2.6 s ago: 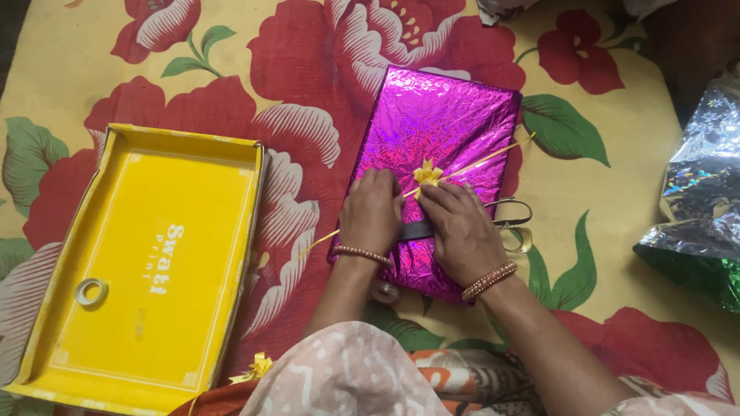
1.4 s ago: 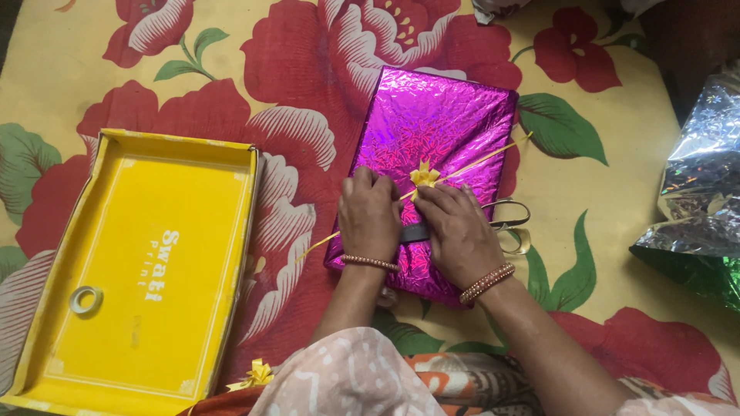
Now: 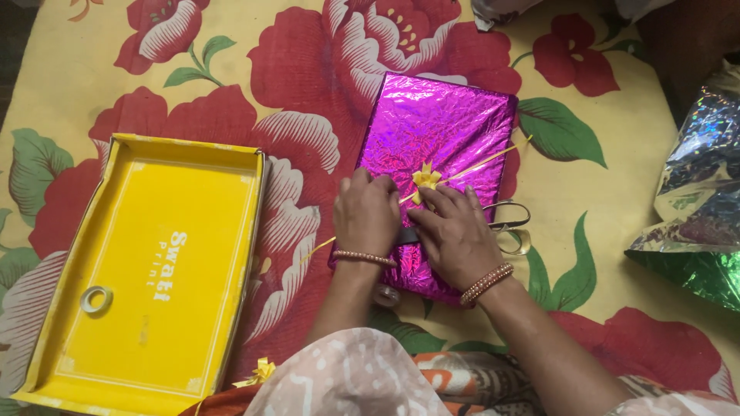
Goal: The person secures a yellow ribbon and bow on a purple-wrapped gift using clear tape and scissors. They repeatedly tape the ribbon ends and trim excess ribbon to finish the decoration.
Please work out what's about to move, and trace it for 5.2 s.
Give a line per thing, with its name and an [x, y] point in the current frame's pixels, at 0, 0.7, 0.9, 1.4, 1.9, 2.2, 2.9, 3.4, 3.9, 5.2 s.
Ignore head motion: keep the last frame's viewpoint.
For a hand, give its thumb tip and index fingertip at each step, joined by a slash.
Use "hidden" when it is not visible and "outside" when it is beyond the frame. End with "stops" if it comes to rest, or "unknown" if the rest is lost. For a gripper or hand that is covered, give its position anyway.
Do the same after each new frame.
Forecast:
small clear tape roll: [387, 296] [387, 296] [387, 296] [387, 296] [383, 268] [380, 251] [421, 218] [401, 245] [389, 270] [435, 227]
left hand: [395, 197]/[393, 191] [357, 204]/[367, 202] [346, 209]/[350, 209] [356, 218]/[342, 207] [347, 214]/[340, 206] [369, 199]/[360, 196] [408, 226]/[400, 214] [392, 260]/[394, 241] [375, 292]/[374, 266] [417, 225]/[424, 206]
right hand: [417, 231]/[411, 211] [417, 231]/[414, 216] [418, 233]/[414, 219] [413, 239]/[409, 226] [375, 293]/[372, 254] [390, 247]/[390, 231] [439, 204]/[416, 210] [389, 252]/[391, 226] [387, 271]/[393, 249] [453, 218]/[436, 239]

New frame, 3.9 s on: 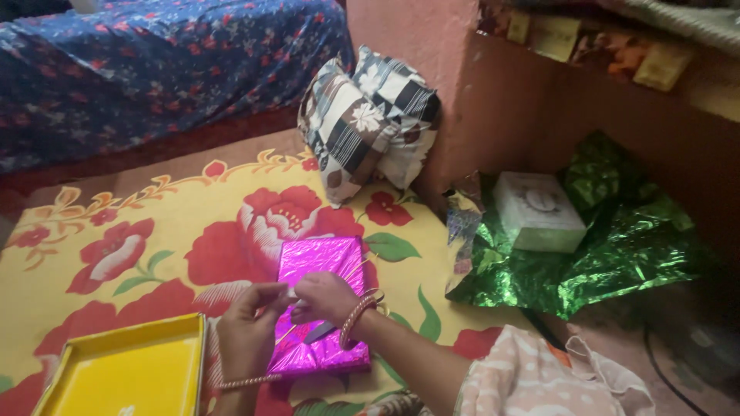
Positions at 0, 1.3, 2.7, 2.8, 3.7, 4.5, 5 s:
small clear tape roll: [294, 297] [325, 292] [332, 295] stops
left hand: [286, 298]/[283, 286] [311, 288]/[312, 275] [323, 294]/[324, 285] [320, 296]/[323, 278] [318, 293]/[321, 279] [321, 293]/[324, 288] [319, 290]/[320, 280]
right hand: [297, 316]/[298, 301] [334, 286]/[329, 304] [343, 293]/[336, 307] stops

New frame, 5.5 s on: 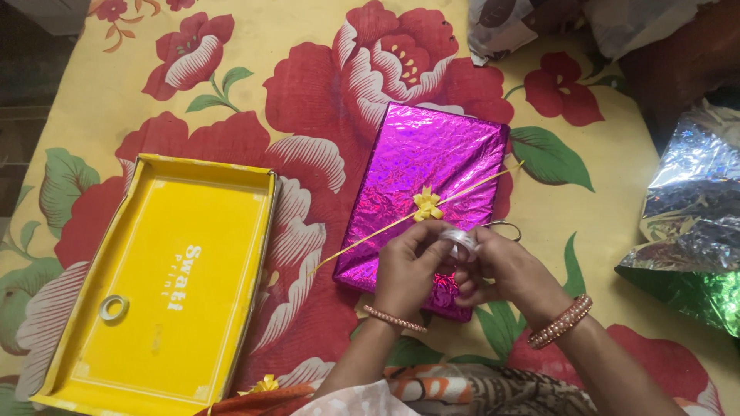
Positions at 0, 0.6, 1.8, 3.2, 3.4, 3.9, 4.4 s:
small clear tape roll: [459, 244] [461, 241] [458, 240] [460, 238] [462, 241] [453, 228] [453, 235]
right hand: [479, 247]/[465, 257] [480, 245]/[465, 259] [466, 240]/[451, 248] [472, 241]/[461, 254] [479, 246]/[464, 258] [466, 245]/[455, 244] [472, 240]/[453, 250]

